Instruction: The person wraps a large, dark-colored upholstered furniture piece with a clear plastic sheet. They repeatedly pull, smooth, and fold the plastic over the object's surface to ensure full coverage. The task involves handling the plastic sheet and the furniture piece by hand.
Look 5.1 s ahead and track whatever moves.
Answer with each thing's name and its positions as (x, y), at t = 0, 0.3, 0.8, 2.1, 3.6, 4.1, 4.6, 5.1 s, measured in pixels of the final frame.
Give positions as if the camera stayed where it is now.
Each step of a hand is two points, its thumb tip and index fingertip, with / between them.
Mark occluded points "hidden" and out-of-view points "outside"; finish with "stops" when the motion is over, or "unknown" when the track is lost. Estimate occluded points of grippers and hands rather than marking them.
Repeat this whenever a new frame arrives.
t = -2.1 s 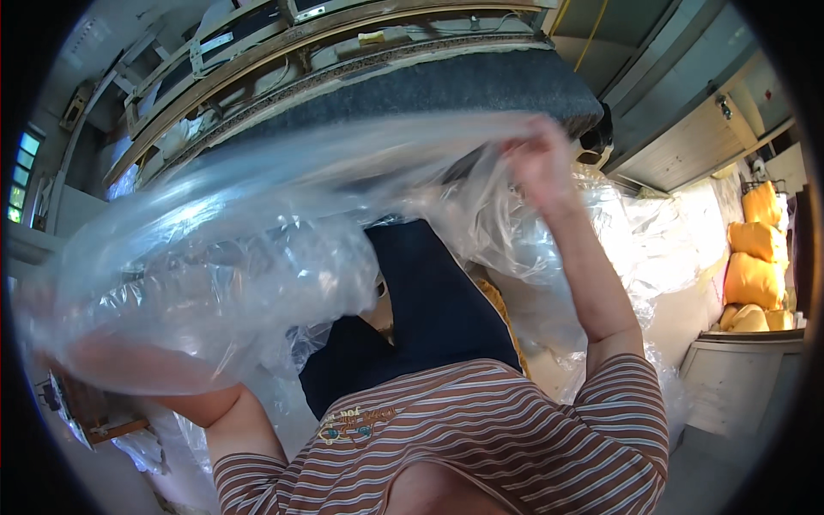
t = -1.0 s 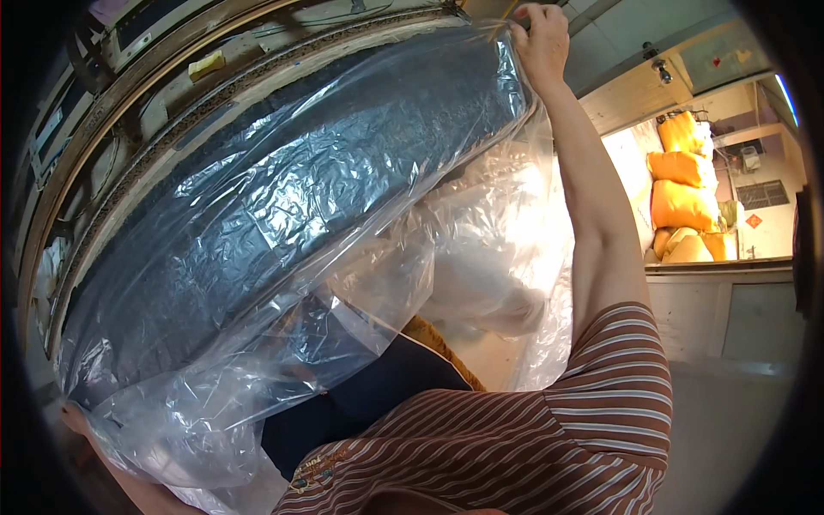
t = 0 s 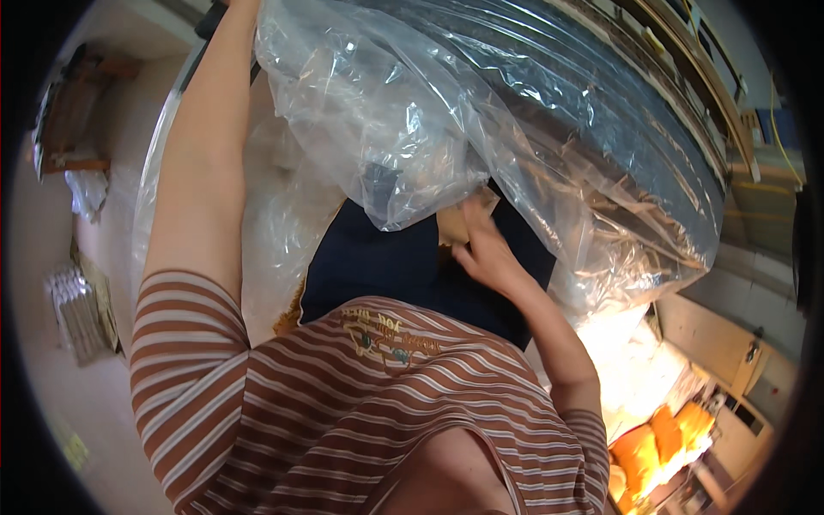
clear plastic sheet: (438, 129) (436, 119) (516, 130) (501, 201) (491, 142) (423, 111) (478, 127) (611, 175)
right hand: (466, 230)/(472, 207) (469, 205)/(464, 199) (631, 296)/(626, 276) (686, 270)/(672, 272) (715, 204)/(713, 207) (547, 4)/outside (684, 192)/(686, 177) (787, 304)/(790, 313)

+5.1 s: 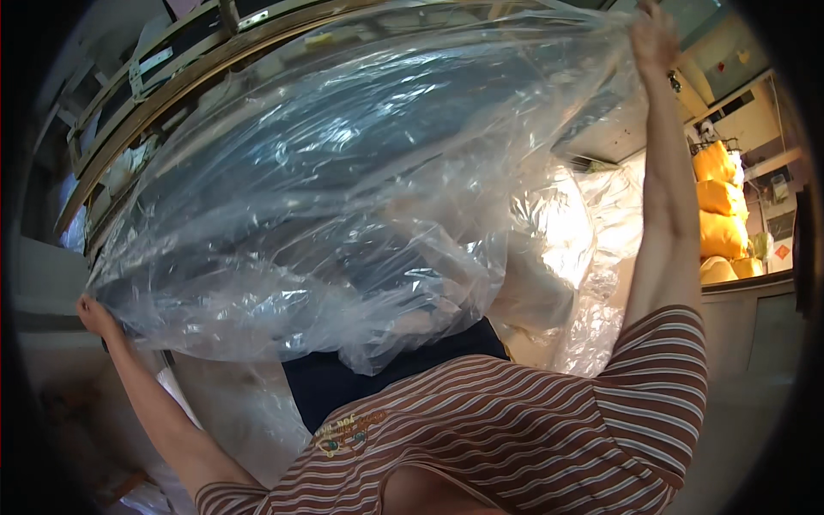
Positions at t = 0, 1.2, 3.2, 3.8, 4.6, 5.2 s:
clear plastic sheet: (360, 193) (327, 240) (285, 208) (375, 206) (343, 220) (317, 203)
left hand: (82, 297)/(83, 298) (86, 456)/(79, 449) (83, 258)/(86, 262) (136, 215)/(131, 202) (123, 351)/(118, 349) (101, 321)/(105, 311)
right hand: (634, 24)/(646, 24) (391, 103)/(382, 79) (486, 18)/(487, 29) (481, 83)/(495, 60) (438, 114)/(431, 85) (434, 15)/(433, 18)

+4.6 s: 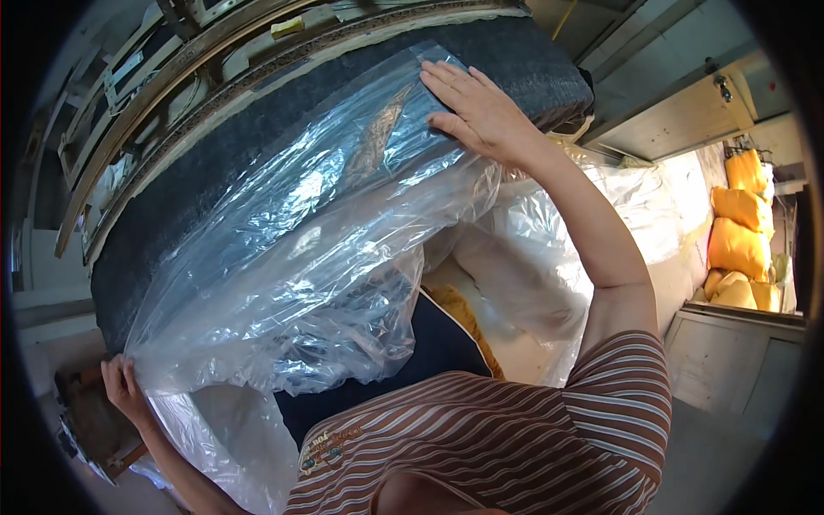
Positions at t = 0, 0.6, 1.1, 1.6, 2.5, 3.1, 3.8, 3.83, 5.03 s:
clear plastic sheet: (315, 251) (282, 236) (286, 214) (282, 211) (307, 290) (281, 302) (294, 298) (301, 295) (206, 330)
small yellow block: (286, 26) (286, 26) (286, 26) (286, 26) (286, 26) (309, 17) (281, 38) (292, 37) (151, 142)
left hand: (123, 363)/(119, 360) (102, 336)/(105, 325) (107, 204)/(108, 205) (104, 218)/(108, 226) (123, 277)/(129, 286) (124, 278)/(131, 285) (126, 275)/(132, 287) (126, 277)/(132, 288) (130, 273)/(135, 281)
right hand: (439, 116)/(432, 75) outside (432, 2)/(440, 3) outside (449, 43)/(451, 39) (310, 21)/(323, 16) (295, 37)/(301, 28) (300, 37)/(305, 28) (149, 147)/(150, 134)

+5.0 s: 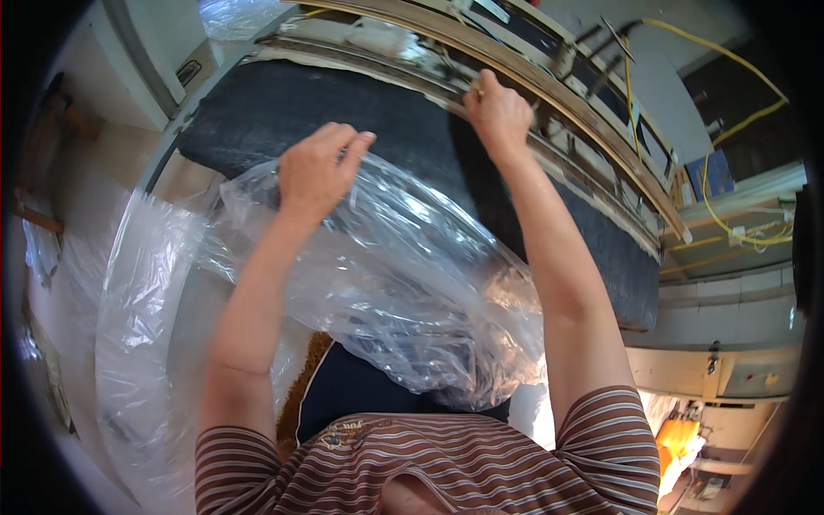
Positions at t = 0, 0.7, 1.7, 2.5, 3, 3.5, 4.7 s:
clear plastic sheet: (393, 277) (374, 270) (448, 309) (422, 261) (444, 367) (468, 428) (483, 514)
small yellow block: (478, 90) hidden (597, 162) (597, 162) (597, 162) (597, 162) hidden
left hand: (366, 139)/(350, 146) (353, 133)/(343, 141) (347, 127)/(326, 140) (359, 150)/(337, 160) (567, 376)/(546, 387) (574, 415)/(569, 417) outside
right hand: (474, 90)/(485, 87) (346, 46)/(349, 39) (621, 249)/(629, 242) (611, 257)/(619, 241) (602, 248)/(609, 229) (601, 237)/(608, 219) (485, 401)/(486, 395)

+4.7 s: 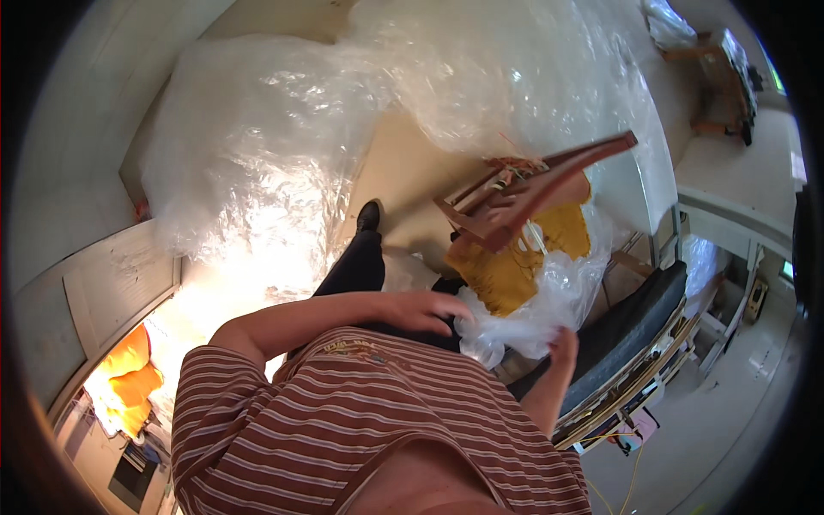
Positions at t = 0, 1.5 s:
clear plastic sheet: (534, 303) (661, 120)
left hand: (452, 330)/(470, 320) (266, 68)/(271, 75)
right hand: (562, 326)/(558, 326) (747, 87)/(742, 79)

